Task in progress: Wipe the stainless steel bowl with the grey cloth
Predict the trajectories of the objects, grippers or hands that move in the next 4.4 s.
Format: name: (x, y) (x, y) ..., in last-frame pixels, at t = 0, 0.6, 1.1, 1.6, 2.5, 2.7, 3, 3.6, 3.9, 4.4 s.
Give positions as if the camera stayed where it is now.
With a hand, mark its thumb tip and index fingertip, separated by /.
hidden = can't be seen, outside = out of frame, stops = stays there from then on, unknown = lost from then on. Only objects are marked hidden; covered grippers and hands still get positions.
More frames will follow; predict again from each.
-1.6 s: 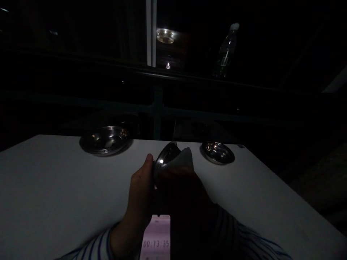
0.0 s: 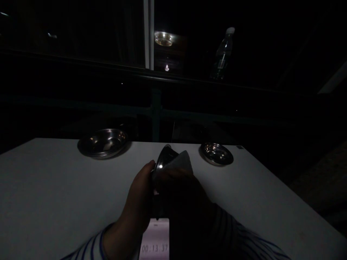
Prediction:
deep stainless steel bowl: (164, 163) (167, 177) (166, 181) (166, 174) (168, 178) (166, 171) (167, 175) (167, 181) (167, 170) (165, 170)
left hand: (157, 163)/(161, 170) (155, 161)/(162, 181) (152, 159)/(157, 183) (153, 160)/(158, 181) (149, 159)/(157, 180) (151, 160)/(157, 178) (148, 159)/(157, 178) (151, 161)/(160, 182) (151, 160)/(159, 180) unknown
right hand: (159, 192)/(153, 184) (178, 173)/(173, 166) (173, 178)/(169, 171) (161, 192)/(157, 179) (188, 165)/(180, 163) (159, 193)/(158, 182) (183, 171)/(176, 166) (173, 178)/(172, 168) (159, 196)/(156, 187) (188, 162)/(181, 158)

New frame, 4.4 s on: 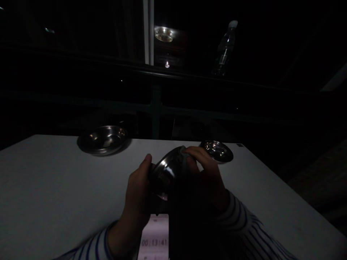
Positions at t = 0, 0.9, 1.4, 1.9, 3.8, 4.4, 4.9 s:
deep stainless steel bowl: (164, 166) (161, 165) (163, 168) (164, 164) (163, 157) stops
grey cloth: (185, 160) (178, 158) (176, 158) (182, 159) (180, 159) (174, 159) (176, 158)
right hand: (188, 159)/(181, 154) (158, 191)/(153, 184) (168, 178)/(165, 167) (158, 190)/(155, 177) (159, 187)/(152, 179) (162, 186)/(155, 178) (166, 186)/(159, 173)

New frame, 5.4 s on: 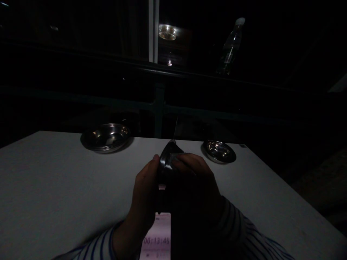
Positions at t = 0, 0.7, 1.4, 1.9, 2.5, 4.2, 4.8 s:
deep stainless steel bowl: (168, 163) (173, 170) (169, 161) (170, 166) (172, 173) (168, 156) (166, 166)
grey cloth: (177, 159) (187, 158) (186, 159) (186, 161) (186, 156) (185, 158) (185, 159)
right hand: (171, 183)/(171, 165) (188, 164)/(181, 156) (163, 187)/(159, 181) (162, 189)/(156, 178) (187, 162)/(180, 154) (164, 186)/(156, 173) (164, 189)/(156, 174)

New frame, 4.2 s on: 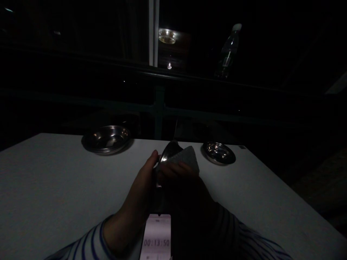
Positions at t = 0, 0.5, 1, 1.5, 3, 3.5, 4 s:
deep stainless steel bowl: (168, 157) (166, 167) (164, 177) (163, 177) (164, 160) (161, 157) (161, 160)
grey cloth: (184, 159) (184, 160) (183, 157) (185, 157) hidden (192, 156) (197, 153)
right hand: (164, 187)/(156, 174) (164, 190)/(156, 175) (167, 188)/(161, 172) (173, 186)/(163, 174) unknown

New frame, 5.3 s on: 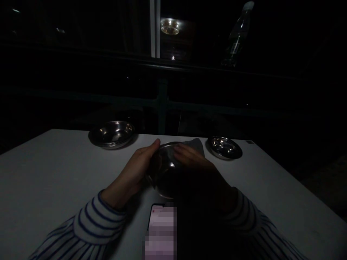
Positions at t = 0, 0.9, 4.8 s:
deep stainless steel bowl: (168, 169) (162, 180) hidden
grey cloth: (193, 148) (183, 160) (184, 151)
left hand: (160, 141)/(163, 153) (166, 143)/(166, 170) unknown
right hand: (181, 168)/(171, 156) (152, 199)/(151, 190) (169, 168)/(165, 152)

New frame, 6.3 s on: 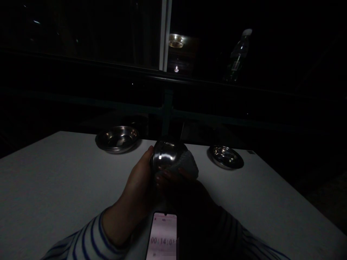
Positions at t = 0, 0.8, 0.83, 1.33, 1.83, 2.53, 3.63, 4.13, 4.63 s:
deep stainless steel bowl: (169, 159) (175, 159) (175, 159) (173, 167) (172, 162) (171, 155) (171, 182) (169, 163) (164, 158)
grey cloth: (184, 166) (191, 163) (191, 163) (189, 157) (191, 154) (202, 155) (190, 159) (185, 164) (185, 165)
left hand: (158, 148)/(171, 150) (162, 146)/(180, 162) (162, 146)/(180, 162) (161, 146)/(174, 171) unknown
right hand: (167, 196)/(156, 185) (168, 189)/(161, 175) (168, 189)/(161, 175) (173, 183)/(167, 167) (186, 174)/(181, 155) (203, 166)/(206, 144) (181, 180)/(174, 164) (160, 194)/(153, 175) (169, 193)/(157, 184)

